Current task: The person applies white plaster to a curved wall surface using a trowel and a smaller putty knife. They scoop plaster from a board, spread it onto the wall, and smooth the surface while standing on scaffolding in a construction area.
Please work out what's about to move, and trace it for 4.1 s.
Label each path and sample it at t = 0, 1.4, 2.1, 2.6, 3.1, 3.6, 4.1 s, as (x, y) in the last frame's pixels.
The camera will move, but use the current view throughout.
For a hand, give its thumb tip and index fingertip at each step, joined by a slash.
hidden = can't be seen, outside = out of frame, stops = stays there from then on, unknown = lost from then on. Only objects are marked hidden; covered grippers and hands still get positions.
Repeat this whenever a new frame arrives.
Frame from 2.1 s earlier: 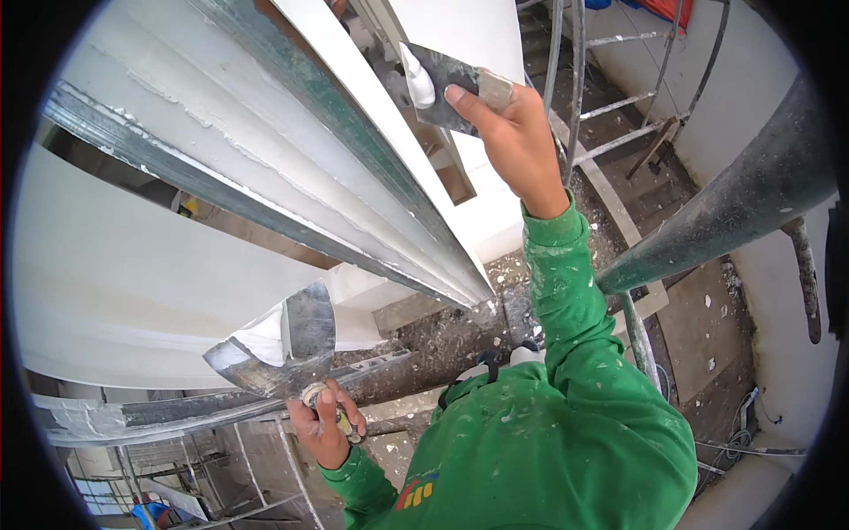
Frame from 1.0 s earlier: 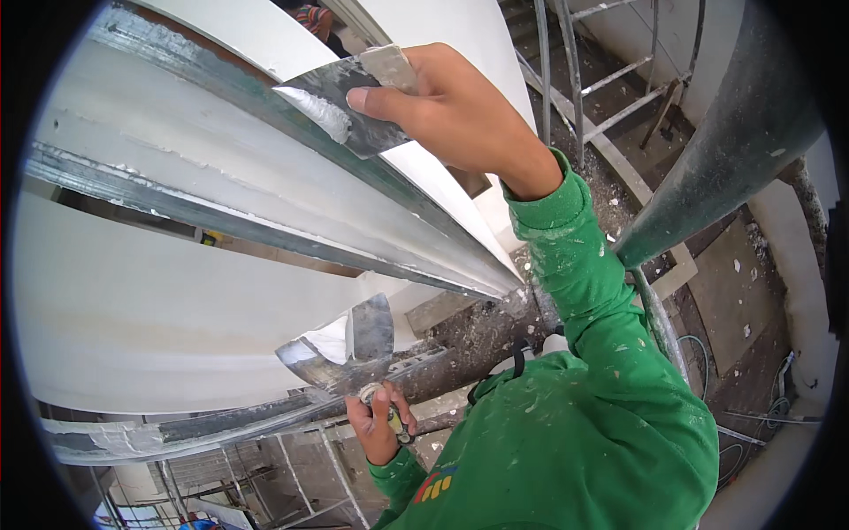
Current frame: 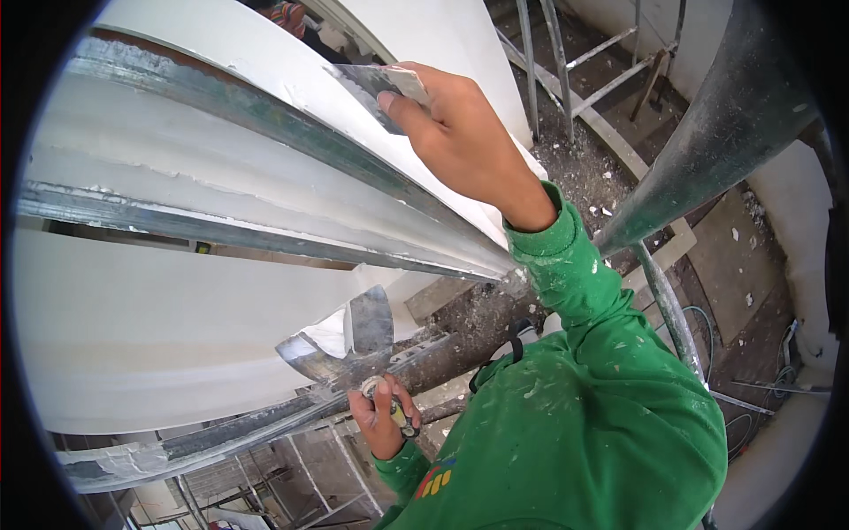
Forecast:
small rectangular putty scraper: (379, 93) (405, 275) (396, 154) (273, 30) (417, 147) outside (360, 108)
wide plaster trowel with handle: (342, 343) (269, 359) (437, 385) (428, 369) (426, 354) (415, 358) (405, 346)
left hand: (383, 383)/(379, 380) (346, 390)/(338, 381) (457, 421)/(452, 406) (445, 409)/(442, 396) (447, 399)/(448, 393) (438, 401)/(443, 399) (430, 394)/(437, 388)
right hand: (381, 104)/(377, 94) (434, 279)/(403, 284) (397, 158)/(380, 138) (289, 39)/(259, 28) (440, 152)/(410, 152) (293, 10)/(257, 1) (381, 109)/(343, 101)

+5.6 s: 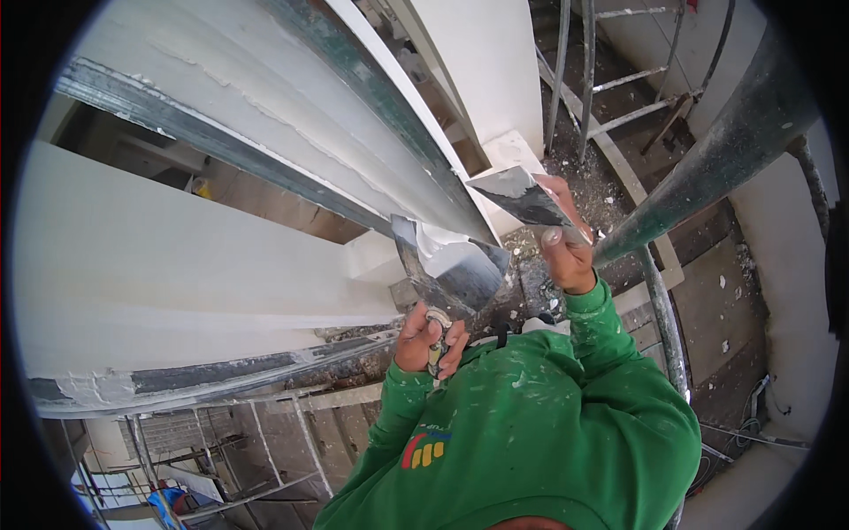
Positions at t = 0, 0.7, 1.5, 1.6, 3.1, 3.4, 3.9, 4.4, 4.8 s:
small rectangular putty scraper: (528, 201) (471, 284) (507, 166) (498, 167) hidden (471, 186) (406, 217) (512, 138) (490, 162)
wide plaster trowel with handle: (448, 272) (437, 302) (384, 356) (392, 351) (406, 298) (420, 257) (333, 247) (322, 290) (403, 304)
left hand: (429, 325)/(446, 293) (421, 322)/(421, 292) (383, 395)/(393, 380) (390, 390)/(397, 375) (395, 348)/(415, 322) (391, 323)/(419, 292) (383, 307)/(383, 305) (360, 333)/(360, 334) (429, 344)/(424, 354)
right hand: (536, 221)/(526, 184) (473, 259)/(454, 259) (501, 163)/(500, 164) (498, 159)/(501, 161) unknown

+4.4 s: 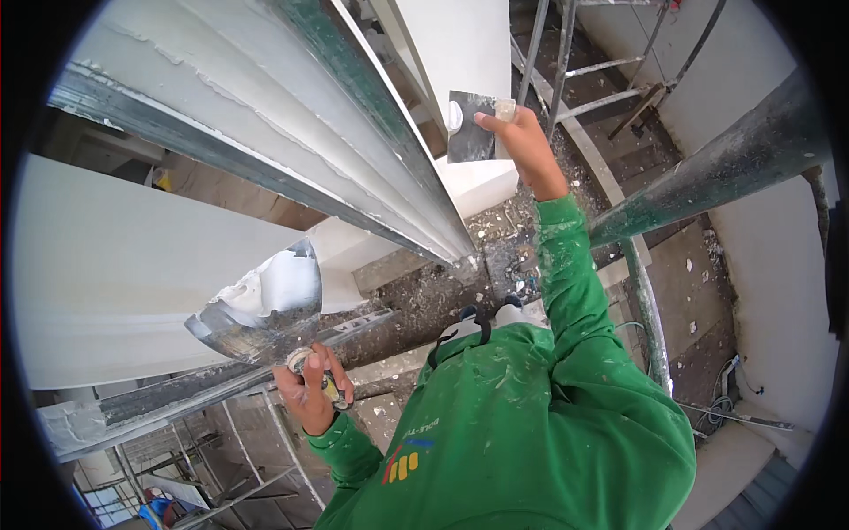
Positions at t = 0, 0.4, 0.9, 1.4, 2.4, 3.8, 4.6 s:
small rectangular putty scraper: (476, 125) (451, 148) (419, 109) outside outside (339, 58) (482, 199)
wide plaster trowel with handle: (265, 309) (356, 314) (379, 305) (383, 291) (365, 300) (375, 316) (390, 308)
left hand: (310, 355)/(310, 354) (386, 359)/(382, 366) (402, 354)/(399, 360) (405, 350)/(404, 350) (398, 354)/(389, 357) (388, 356)/(388, 359) (396, 343)/(401, 351)
right hand: (480, 119)/(478, 115) (447, 135)/(449, 136) (410, 88)/(410, 94) unknown

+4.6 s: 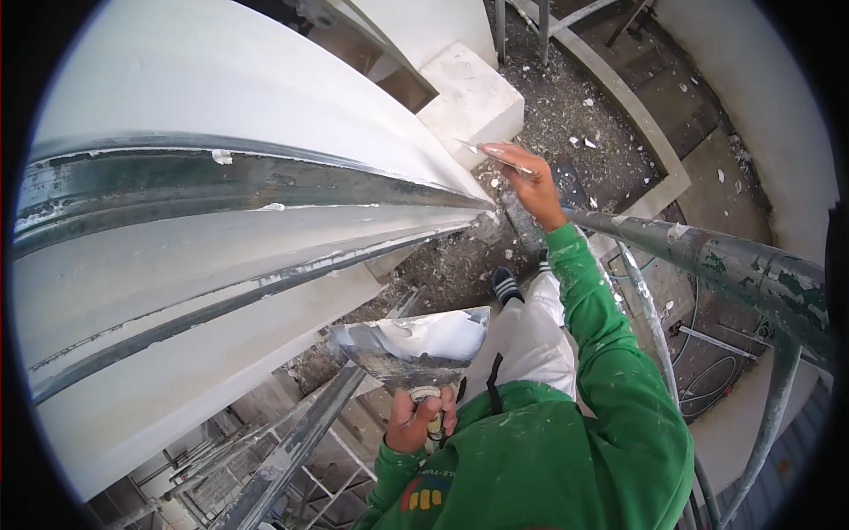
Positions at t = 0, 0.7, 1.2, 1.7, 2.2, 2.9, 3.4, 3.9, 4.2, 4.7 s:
small rectangular putty scraper: (499, 156) (504, 172) (469, 173) (412, 131) (227, 48) hidden outside (422, 446) outside (442, 364)
wide plaster trowel with handle: (414, 347) (410, 388) (430, 388) (422, 383) (411, 399) (399, 428) (364, 497) (362, 413) (381, 354) (395, 457)
left hand: (434, 396)/(443, 397) (426, 410)/(429, 374) (446, 416)/(451, 400) (436, 425)/(439, 390) (426, 447)/(431, 415) (431, 482)/(435, 449) (334, 504)/(351, 482) (370, 411)/(308, 418) (410, 391)/(387, 367) (401, 516)/(421, 489)
right hand: (500, 168)/(486, 152) (514, 180)/(510, 167) (461, 166)/(464, 167) (395, 117)/(404, 124) (165, 21)/(220, 17) unknown

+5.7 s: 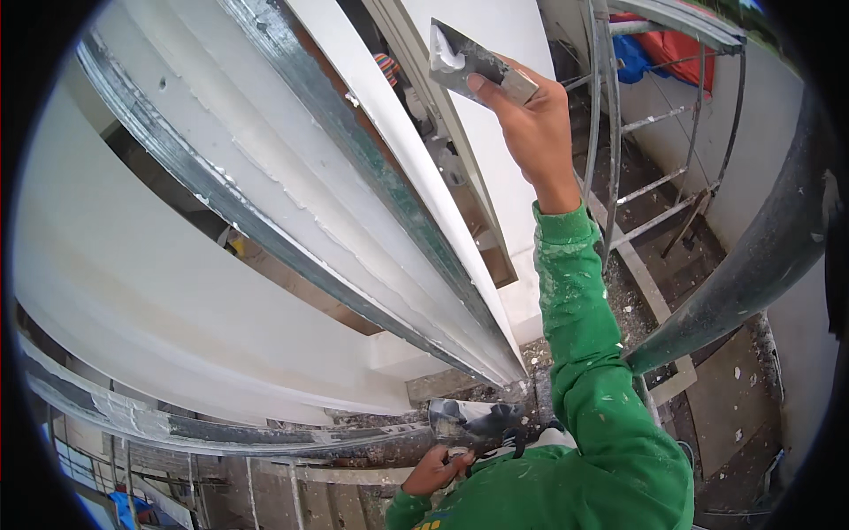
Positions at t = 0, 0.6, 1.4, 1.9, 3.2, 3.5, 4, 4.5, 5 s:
small rectangular putty scraper: (475, 66) (360, 23) (399, 119) (357, 68) (494, 318) (507, 358) (395, 62) (369, 80) (461, 94)
wide plaster trowel with handle: (472, 423) (487, 422) (485, 433) (481, 436) (413, 361) (449, 387) hidden hidden hidden
left hand: (471, 457)/(466, 461) (487, 457)/(482, 446) (476, 462)/(467, 465) (474, 465)/(468, 466) (410, 387)/(401, 353) (430, 412)/(439, 382) (456, 485)/(452, 476) (454, 482)/(449, 476) (451, 476)/(446, 470)
right hand: (480, 81)/(472, 56) (370, 30)/(345, 10) (437, 125)/(436, 132) (392, 102)/(396, 105) (517, 307)/(501, 296) (520, 325)/(501, 308) (395, 71)/(377, 51) (387, 94)/(350, 76) (459, 108)/(444, 76)

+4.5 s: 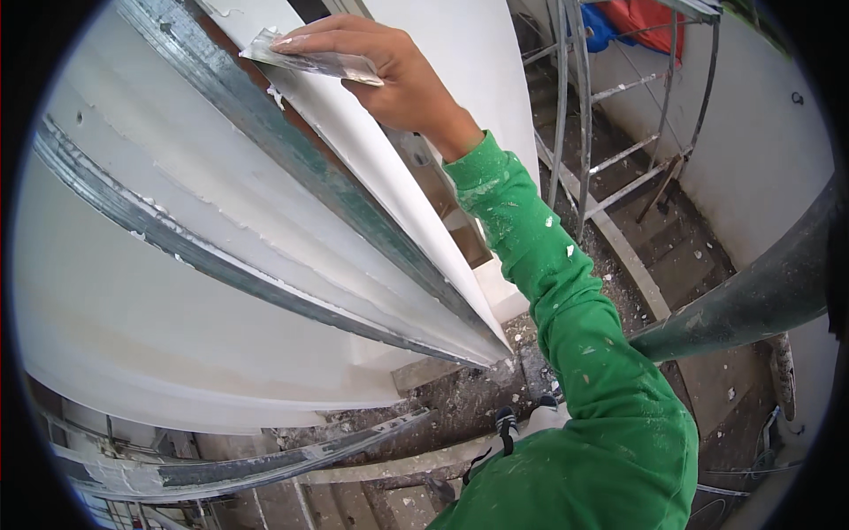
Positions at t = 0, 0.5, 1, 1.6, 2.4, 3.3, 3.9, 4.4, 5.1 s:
small rectangular putty scraper: (310, 58) (423, 64) (370, 136) (525, 364) hidden hidden (462, 260) (492, 394) (501, 321)
wide plaster trowel with handle: hidden hidden hidden (443, 411) (483, 420) (471, 411) (472, 426) (465, 408) (452, 439)
left hand: (453, 470)/(447, 463) (449, 464)/(444, 459) (450, 491)/(445, 488) (443, 447)/(454, 445) (476, 454)/(474, 452) (469, 445)/(466, 447) (468, 451)/(463, 455) (447, 433)/(468, 419) (449, 460)/(455, 466)
right hand: (334, 72)/(286, 56) (421, 81)/(401, 45) (372, 151)/(348, 136) (506, 372)/(496, 347) (310, 12)/outside (333, 20)/(262, 1) (470, 272)/(452, 267) (514, 400)/(494, 379) (500, 317)/(505, 317)

